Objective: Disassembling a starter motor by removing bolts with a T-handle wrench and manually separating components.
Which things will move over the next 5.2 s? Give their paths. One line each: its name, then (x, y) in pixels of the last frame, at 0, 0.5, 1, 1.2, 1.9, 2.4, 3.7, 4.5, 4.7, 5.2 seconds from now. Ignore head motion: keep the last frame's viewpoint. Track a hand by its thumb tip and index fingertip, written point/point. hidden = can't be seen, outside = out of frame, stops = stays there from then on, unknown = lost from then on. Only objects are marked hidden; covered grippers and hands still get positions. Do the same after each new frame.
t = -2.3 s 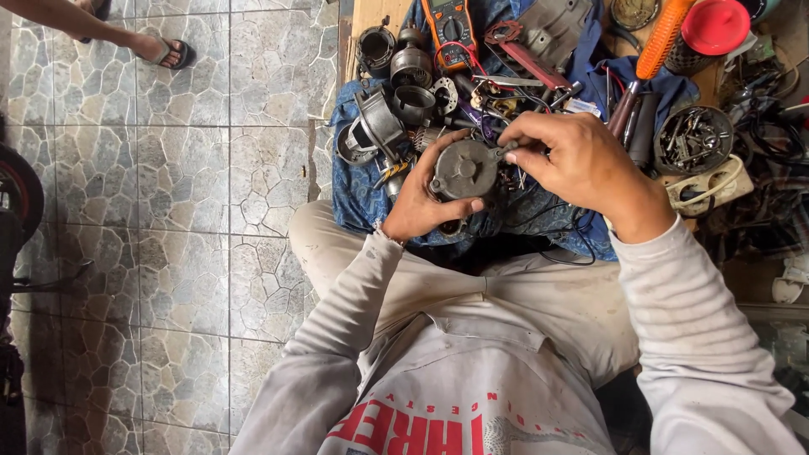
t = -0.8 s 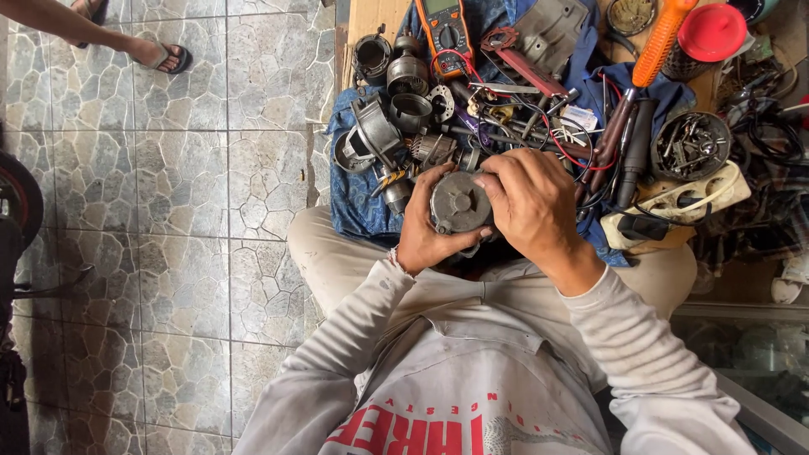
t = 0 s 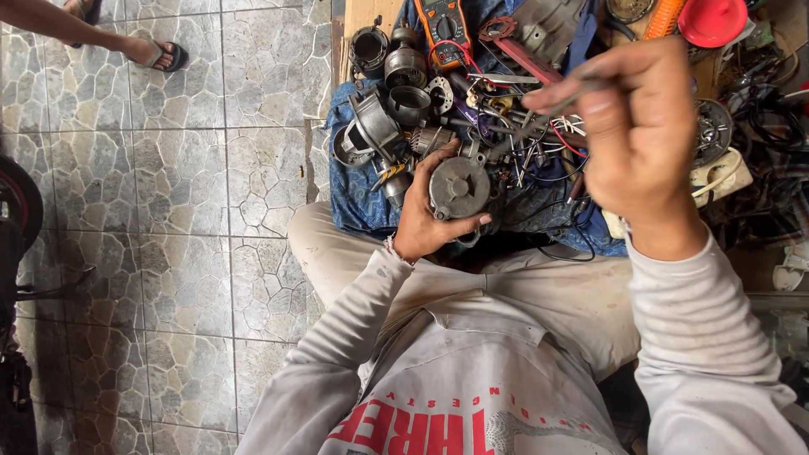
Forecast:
gray cylindrical starter motor: (459, 188) (456, 181) (450, 178) (445, 183) (445, 185) (462, 188) (464, 182) (456, 188) (454, 195) (442, 170)
long thin metal bolt: (537, 123) (481, 151) (473, 197) (467, 202) (468, 206) (488, 210) (490, 205) (465, 218) hidden hidden
long thin metal bolt: hidden hidden hidden hidden hidden (497, 112) (445, 150) (449, 149) (455, 150) (471, 150)
left hand: (484, 222)/(450, 150) (495, 219)/(427, 160) (471, 217)/(445, 146) (454, 220)/(436, 150) (460, 223)/(436, 150) (477, 232)/(456, 150) (469, 230)/(467, 162) (456, 221)/(439, 152) (500, 246)/(430, 171) (459, 214)/(435, 133)
right hand: (587, 91)/(599, 70) (479, 188)/(485, 157) (560, 94)/(555, 70) (540, 87)/(529, 65) (474, 131)/(472, 132) (516, 80)/(516, 68) (463, 146)/(455, 151) (474, 179)/(456, 145) (465, 183)/(450, 158) (475, 156)/(471, 147)

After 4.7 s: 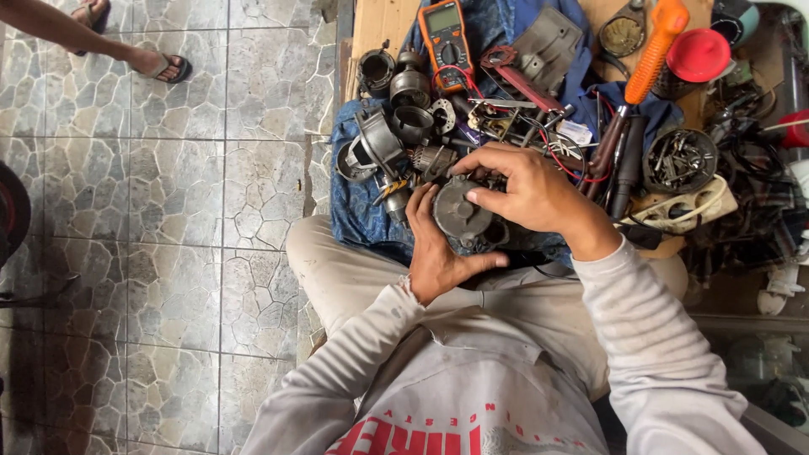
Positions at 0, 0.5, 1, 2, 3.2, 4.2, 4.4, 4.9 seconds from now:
gray cylindrical starter motor: (463, 210) (451, 186) (453, 193) (471, 182) (475, 179) stops
long thin metal bolt: (466, 166) (481, 167) (486, 183) (507, 177) (509, 182) (510, 182) hidden hidden
left hand: (505, 261)/(439, 185) (466, 228)/(445, 151) (469, 232)/(457, 158) (485, 223)/(475, 153) (482, 223)/(477, 149) (491, 228)/(476, 151) stops
right hand: (474, 198)/(461, 174) (485, 173)/(481, 165) (491, 193)/(489, 183) (513, 182)/(510, 172) (515, 188)/(510, 182) (513, 182)/(517, 183) (508, 177)/(528, 177) (510, 183)/(532, 170)

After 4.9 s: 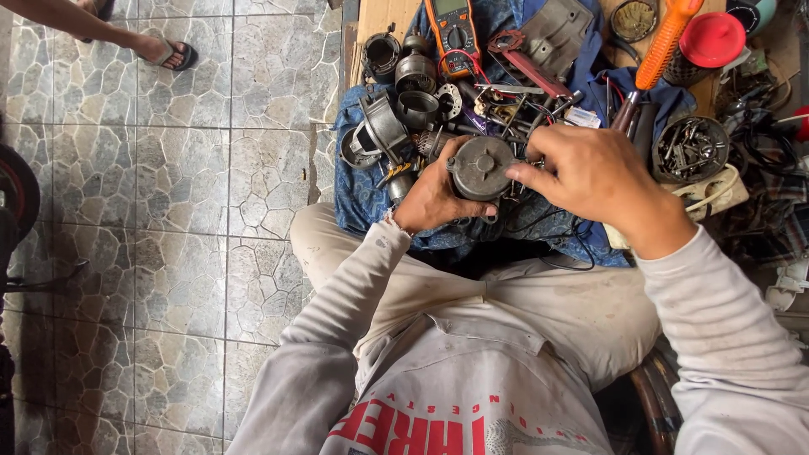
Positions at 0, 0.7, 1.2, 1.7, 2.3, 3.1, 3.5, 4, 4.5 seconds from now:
gray cylindrical starter motor: (483, 168) (502, 164) (491, 176) (481, 176) (484, 183) (478, 185) (474, 184) (487, 181) (483, 185)
left hand: (498, 216)/(479, 138) (479, 240)/(478, 148) (496, 228)/(470, 158) (495, 225)/(464, 158) (510, 247)/(466, 155) (509, 243)/(459, 167) (508, 245)/(461, 169) (489, 255)/(467, 154) (513, 222)/(479, 146)
right hand: (515, 171)/(538, 159) (536, 143)/(550, 141) (528, 157)/(542, 165) (506, 157)/(524, 165) (464, 191)/(467, 174) (465, 207)/(469, 198) (453, 213)/(467, 200) (515, 166)/(512, 154) (500, 180)/(519, 164)

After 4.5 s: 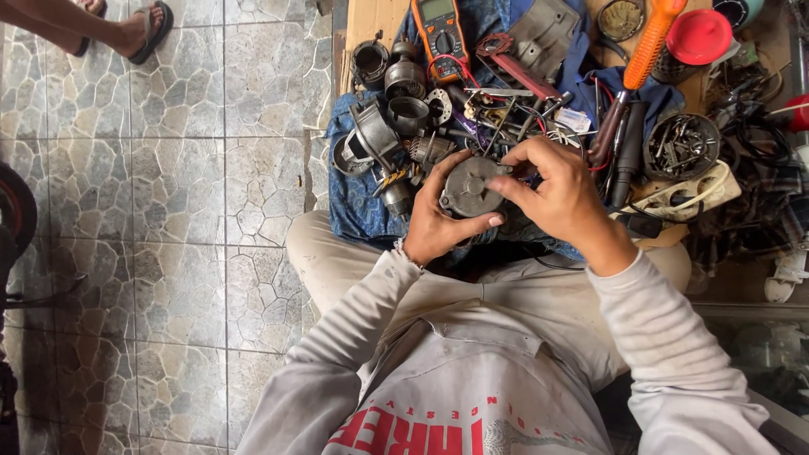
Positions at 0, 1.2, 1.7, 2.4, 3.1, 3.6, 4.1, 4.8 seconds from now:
gray cylindrical starter motor: (473, 188) (488, 209) (483, 205) stops
brown T-handle socket wrench: (592, 152) (592, 152) (592, 152) (592, 152) (592, 152) (592, 152) (578, 157) (605, 139)
red multimeter test lead: (567, 159) (567, 159) (589, 144) (586, 146) (597, 97) (560, 195) stops
left hand: (504, 224)/(467, 150) (506, 246)/(484, 174) (500, 238)/(478, 170) stops
right hand: (488, 183)/(507, 167) (610, 133)/(620, 133) (613, 124)/(623, 127) (602, 166)/(631, 107) (635, 96)/(615, 92) (623, 140)/(596, 139) (602, 157)/(606, 155) (655, 149)/(668, 127)

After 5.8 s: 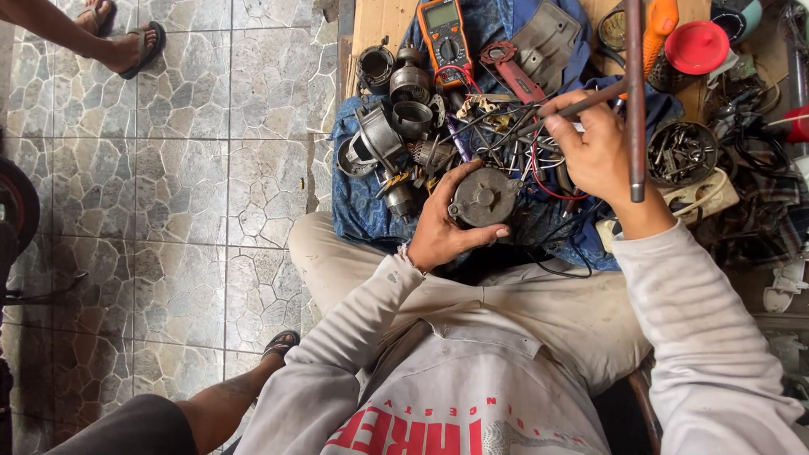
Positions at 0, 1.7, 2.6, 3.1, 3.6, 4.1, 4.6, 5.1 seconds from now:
gray cylindrical starter motor: (484, 198) (489, 172) (483, 175) (445, 182) (441, 191) (434, 191) (433, 193) (421, 200)
brown T-handle socket wrench: (584, 104) (573, 64) (593, 57) (625, 66) (655, 71) (650, 86) (639, 78) (621, 117)
left hand: (511, 233)/(480, 162) (505, 216)/(481, 140) (494, 216)/(484, 160) (457, 226)/(444, 161) (445, 230)/(429, 165) (440, 223)/(422, 161) (438, 228)/(423, 164) (421, 235)/(409, 172)
right hand: (547, 119)/(543, 111) outside (627, 9)/outside (635, 41)/outside (608, 84)/(632, 67) (609, 98)/(627, 68) (592, 85)/(615, 77) (574, 132)/(583, 122)

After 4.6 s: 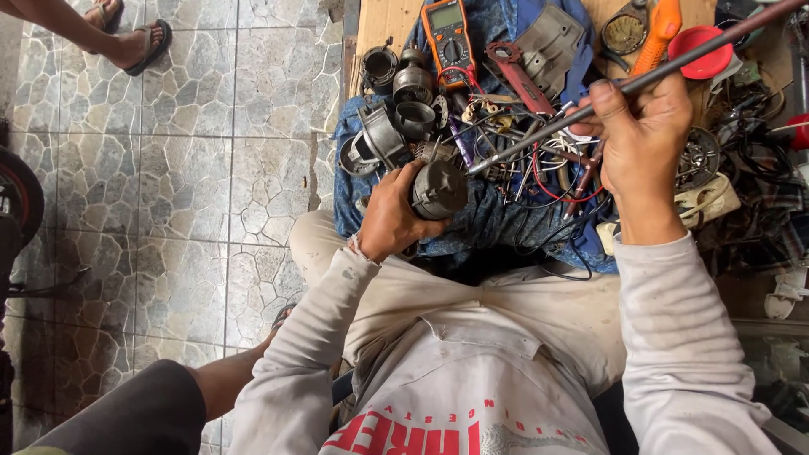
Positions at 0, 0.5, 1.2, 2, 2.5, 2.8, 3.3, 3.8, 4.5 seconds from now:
gray cylindrical starter motor: (437, 191) (424, 198) (431, 203) (427, 202) (429, 205) (431, 204) (434, 207) (408, 192) (402, 192)
brown T-handle socket wrench: (645, 80) (626, 118) (629, 140) (621, 148) (620, 149) (626, 157) (618, 149) (606, 152) (578, 139)
left hand: (442, 226)/(428, 162) (424, 233)/(413, 170) (434, 237)/(422, 178) (426, 233)/(417, 175) (428, 235)/(421, 178) (430, 234)/(423, 176) (429, 238)/(423, 178) (412, 228)/(401, 162) (406, 225)/(393, 166)
right hand: (598, 86)/(621, 78) (579, 133)/(588, 123) (586, 145)/(595, 140) (608, 150)/(628, 121) (581, 154)/(589, 146) (582, 153)/(597, 155) (572, 155)/(583, 147) (564, 152)/(570, 147) (531, 145)/(535, 140)

